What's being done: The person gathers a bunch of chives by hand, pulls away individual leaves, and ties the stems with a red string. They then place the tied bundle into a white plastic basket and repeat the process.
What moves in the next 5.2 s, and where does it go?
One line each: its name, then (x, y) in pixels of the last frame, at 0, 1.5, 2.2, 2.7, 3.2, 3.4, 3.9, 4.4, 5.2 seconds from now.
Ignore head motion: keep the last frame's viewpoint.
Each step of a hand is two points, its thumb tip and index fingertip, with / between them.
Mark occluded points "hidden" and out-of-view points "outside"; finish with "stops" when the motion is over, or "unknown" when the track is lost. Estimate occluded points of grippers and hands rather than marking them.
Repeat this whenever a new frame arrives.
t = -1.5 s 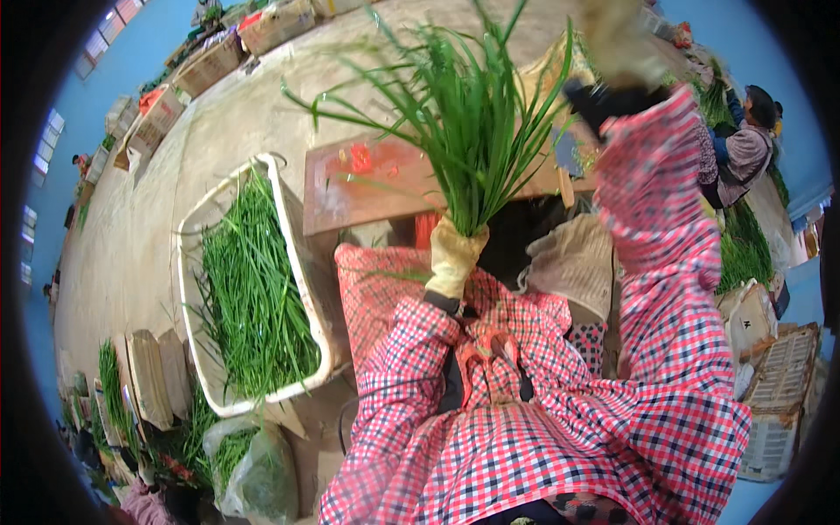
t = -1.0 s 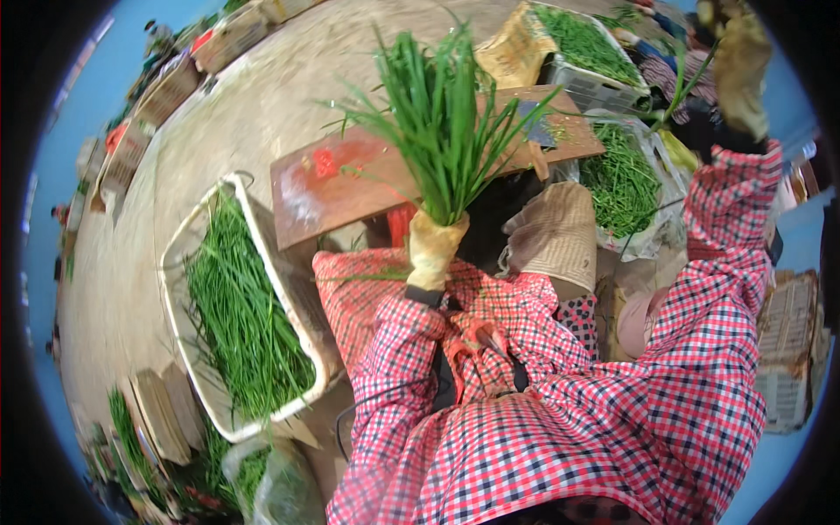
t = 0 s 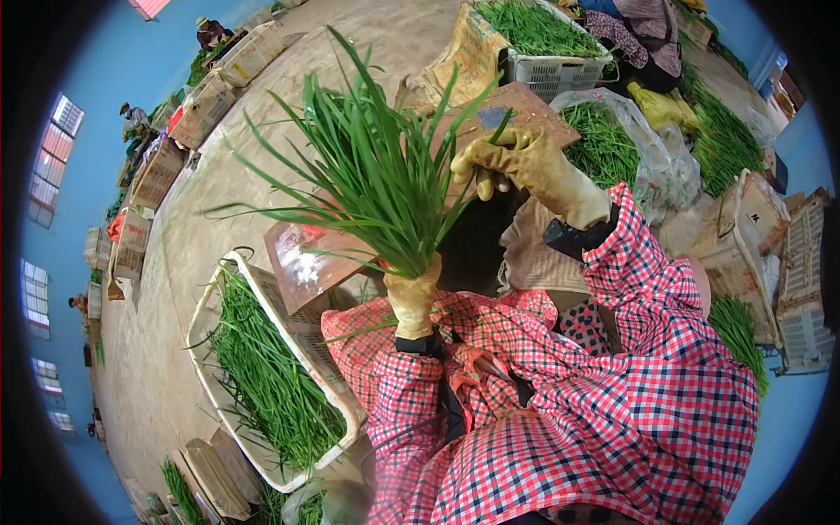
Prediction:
bunch of green chives: (391, 197) (402, 195) (403, 197) (403, 202) (397, 205) (398, 204) (399, 207) (402, 199) (408, 205)
left hand: (430, 254)/(428, 251) (449, 266)/(440, 257) (447, 265)/(446, 272) (449, 267)/(446, 272) (447, 267)/(443, 270) (447, 268)/(443, 272) (451, 271)/(447, 267) (451, 266)/(445, 259) (456, 277)/(453, 267)
right hand: (471, 147)/(458, 166) (402, 141)/(401, 127) (403, 134)/(395, 130) (427, 141)/(395, 131) (410, 134)/(387, 135) (405, 126)/(390, 134) (419, 98)/(401, 119) (465, 36)/(446, 49) (407, 98)/(407, 95)

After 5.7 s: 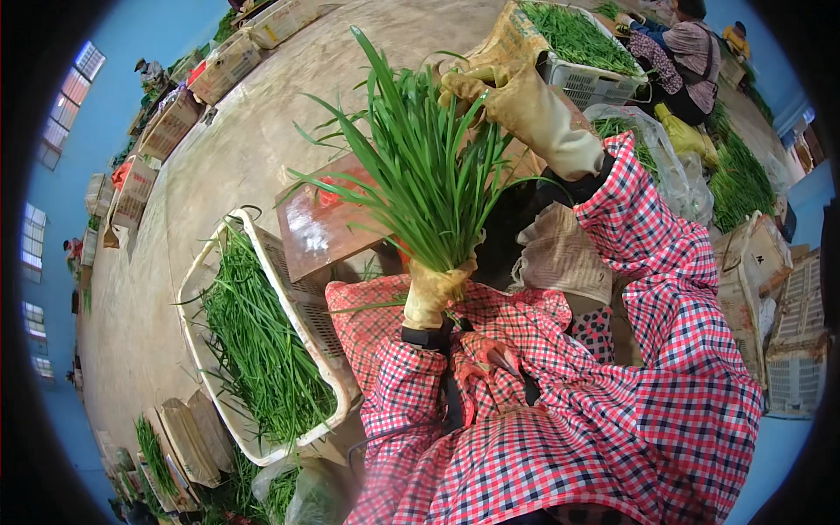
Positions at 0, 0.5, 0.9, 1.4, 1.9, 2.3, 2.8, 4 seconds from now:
bunch of green chives: (427, 184) (454, 165) (471, 188) (458, 187) (459, 190) (451, 191) (447, 195) (449, 200)
left hand: (472, 262)/(469, 242) (491, 249)/(486, 234) (491, 266)/(491, 256) (483, 265)/(479, 262) (479, 268)/(474, 258) (475, 267)/(469, 256) (473, 266)/(465, 257) (470, 267)/(464, 266)
right hand: (451, 78)/(444, 94) (510, 44)/(498, 53) outside (661, 77)/(663, 81) (563, 82)/(547, 64) (483, 112)/(469, 91) (462, 134)/(455, 121) (631, 37)/(631, 45)

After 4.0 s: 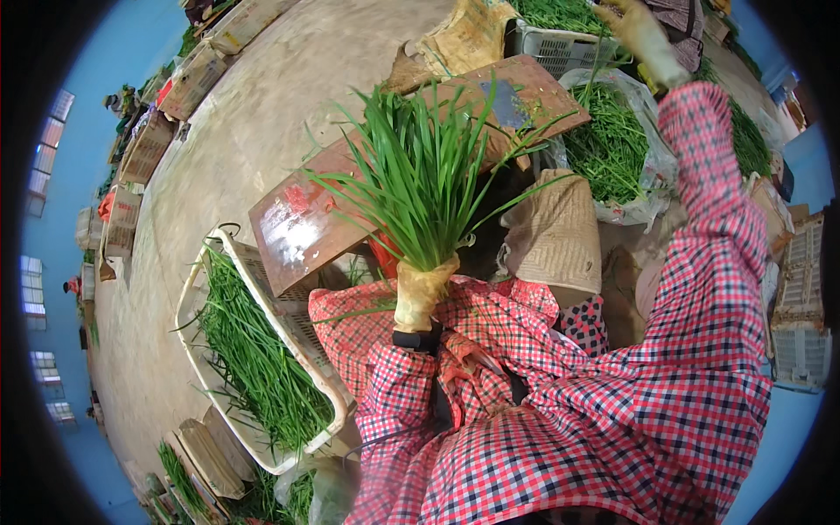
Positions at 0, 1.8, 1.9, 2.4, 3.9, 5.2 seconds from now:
bunch of green chives: (423, 190) (373, 173) (373, 172) (383, 184) (371, 182) (396, 180)
single chive stalk: (514, 147) (515, 134) (510, 143) (581, 121) hidden hidden
left hand: (451, 256)/(446, 256) (421, 240)/(412, 218) (424, 241)/(416, 220) (432, 249)/(419, 229) (417, 246)/(419, 248) (419, 258)/(419, 254)
right hand: (597, 0)/(599, 9) (554, 126)/(538, 94) (548, 125)/(535, 111) (603, 102)/(588, 91) (480, 83)/(470, 87) (446, 62)/(436, 52)

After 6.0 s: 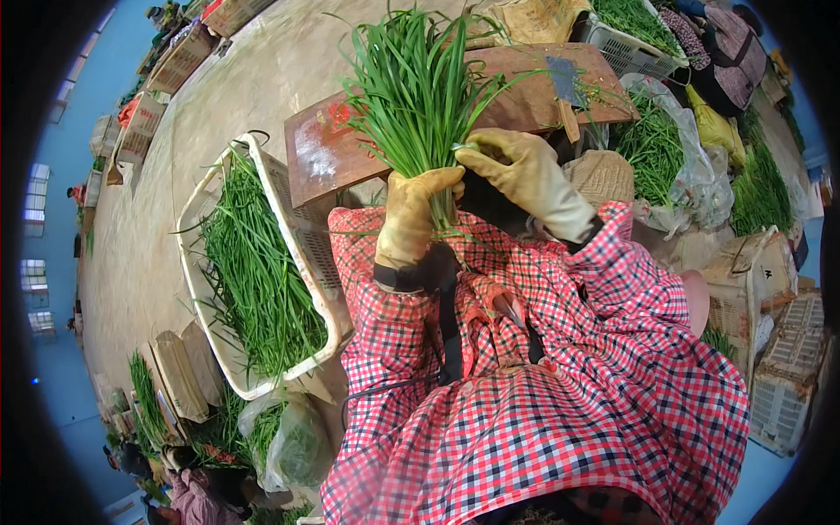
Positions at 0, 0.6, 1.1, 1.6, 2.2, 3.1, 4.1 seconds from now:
bunch of green chives: (417, 112) (428, 107) (365, 110) (352, 109) (272, 192) (300, 223) (340, 208)
left hand: (447, 174)/(459, 175) (467, 177)/(466, 173) (434, 125)/(450, 108) (350, 107)/(385, 73) (236, 185)/(239, 154) (261, 202)/(264, 188) (340, 205)/(338, 176)
right hand: (465, 156)/(471, 148) (649, 111)/(650, 105) (449, 176)/(453, 109) (433, 154)/(435, 113) (498, 188)/(504, 185) (520, 237)/(523, 234) (395, 210)/(400, 196)

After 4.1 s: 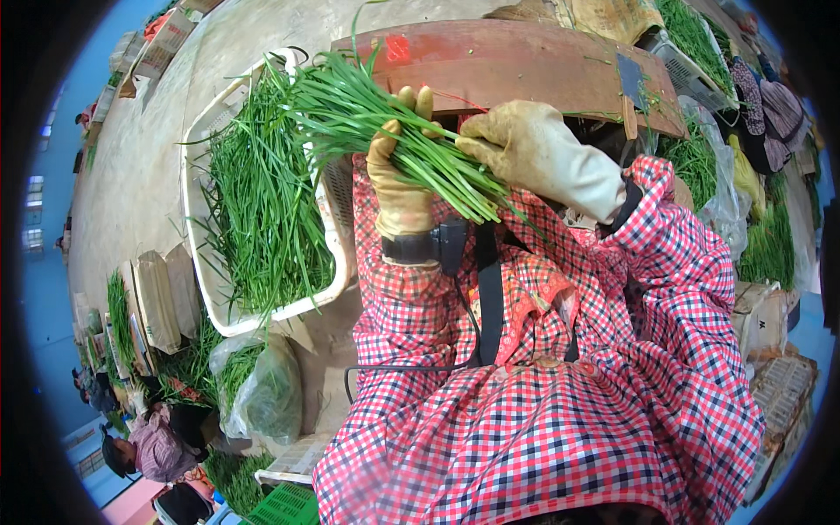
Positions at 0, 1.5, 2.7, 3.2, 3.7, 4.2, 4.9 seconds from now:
bunch of green chives: (387, 134) (562, 9) (385, 62) (430, 60) outside outside (409, 85)
left hand: (389, 129)/(393, 97) (555, 75)/(554, 71) (442, 82)/(421, 40) (445, 98)/(447, 115) (469, 87)/(458, 94) (469, 60)/(466, 54) (485, 110)/(497, 52)
right hand: (458, 149)/(464, 137) (553, 15)/(540, 7) (476, 94)/(465, 57) (479, 81)/(481, 78) (509, 13)/(515, 21) outside (496, 111)/(490, 84)

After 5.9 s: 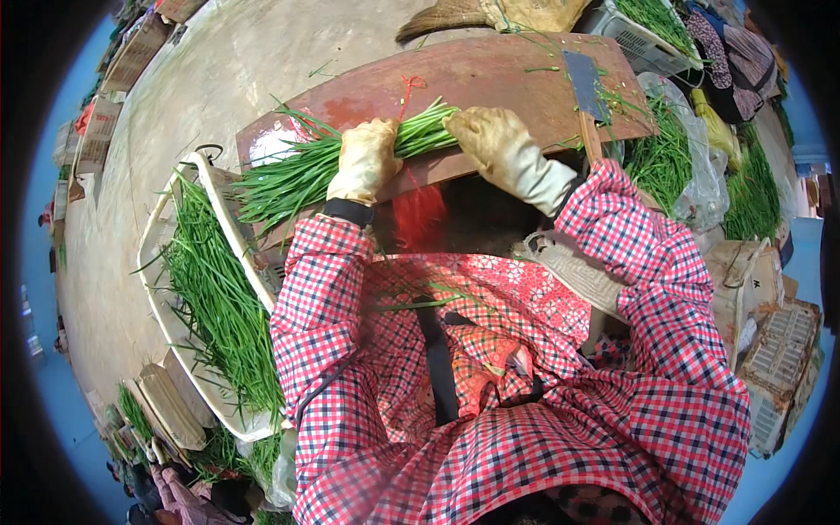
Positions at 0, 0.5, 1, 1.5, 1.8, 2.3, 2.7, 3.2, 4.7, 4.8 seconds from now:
bunch of green chives: (341, 157) (346, 152) (350, 151) (356, 144) (358, 142) (354, 142) (348, 142) (354, 132) (359, 121) (346, 126)
red string: (407, 102) (407, 102) (424, 171) (434, 197) (430, 160) (430, 160) (430, 160) (430, 160) (430, 160) hidden
left hand: (392, 159)/(391, 130) (397, 146)/(389, 122) (403, 145)/(395, 117) (406, 149)/(408, 100) (411, 146)/(403, 86) (412, 144)/(404, 106) (415, 143)/(402, 106) (395, 145)/(385, 110) (425, 123)/(414, 71) (416, 123)/(401, 74)
right hand: (466, 141)/(446, 119) (430, 185)/(405, 179) (449, 196)/(434, 193) (451, 192)/(435, 189) (459, 96)/(451, 81) (447, 104)/(443, 92) (440, 127)/(423, 118) (485, 136)/(486, 130) (591, 121)/(589, 114) (558, 107)/(554, 101)

